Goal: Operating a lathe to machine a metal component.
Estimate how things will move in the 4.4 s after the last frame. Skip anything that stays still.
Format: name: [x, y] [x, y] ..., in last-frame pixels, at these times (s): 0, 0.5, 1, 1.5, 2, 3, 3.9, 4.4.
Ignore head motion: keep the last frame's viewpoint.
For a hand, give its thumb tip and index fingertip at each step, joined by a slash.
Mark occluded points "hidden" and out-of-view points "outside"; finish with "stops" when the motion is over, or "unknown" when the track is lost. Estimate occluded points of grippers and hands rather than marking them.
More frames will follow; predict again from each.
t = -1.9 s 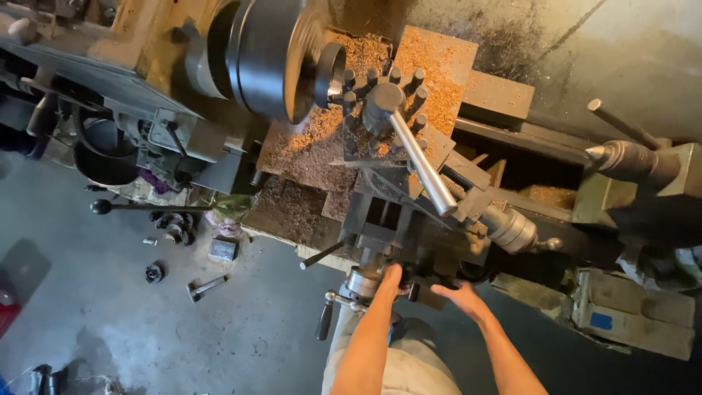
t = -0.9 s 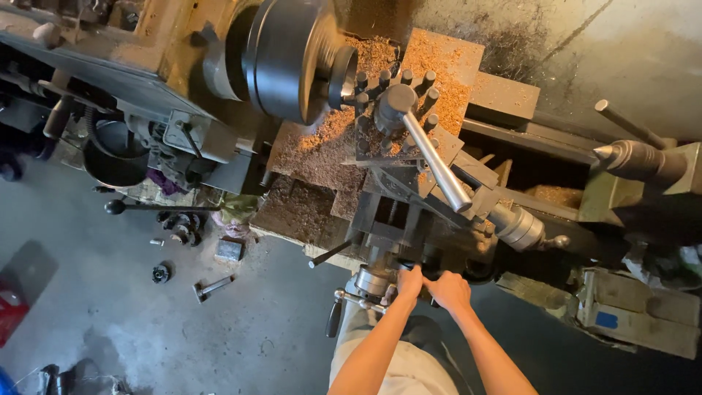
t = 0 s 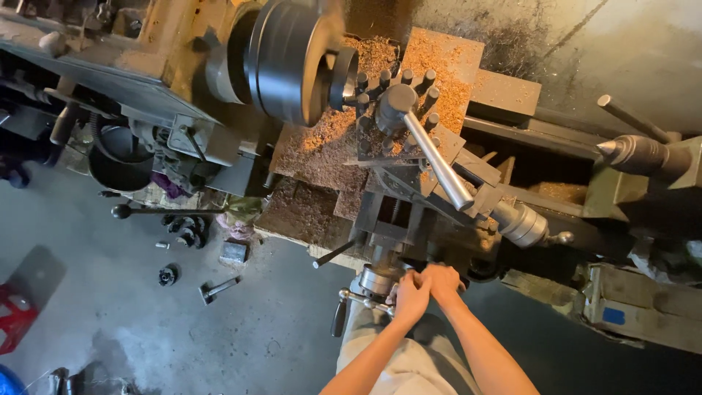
left hand: [428, 277]/[416, 272] [372, 277]/[347, 266] [381, 308]/[363, 288] [378, 308]/[368, 292] [386, 301]/[355, 265] [429, 292]/[414, 287] [433, 293]/[421, 288] [437, 295]/[427, 288]
right hand: [415, 272]/[432, 276] [406, 270]/[427, 277] [401, 268]/[422, 273] [414, 268]/[432, 281] [446, 279]/[446, 275] [446, 282]/[443, 271] [444, 281]/[442, 282] [441, 284]/[439, 280]

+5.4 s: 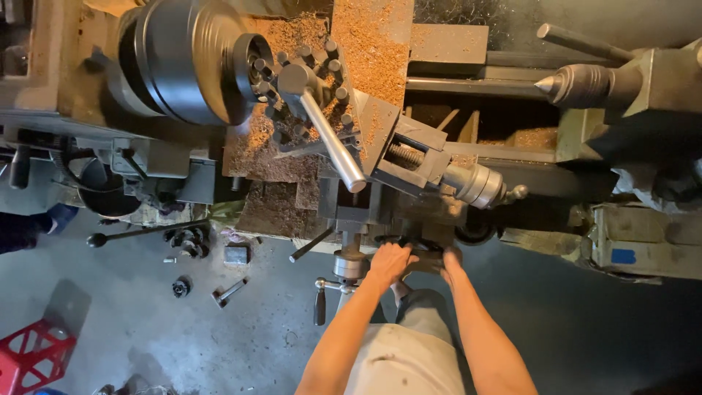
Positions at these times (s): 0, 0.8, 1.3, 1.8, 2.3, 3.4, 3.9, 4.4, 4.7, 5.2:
right hand: [446, 244]/[441, 244] [433, 243]/[434, 247] [436, 247]/[434, 246] [435, 242]/[431, 240] [439, 240]/[436, 241] [434, 244]/[430, 244] [436, 243]/[433, 239] [439, 242]/[434, 239] [439, 242]/[436, 240] [431, 244]/[433, 245]

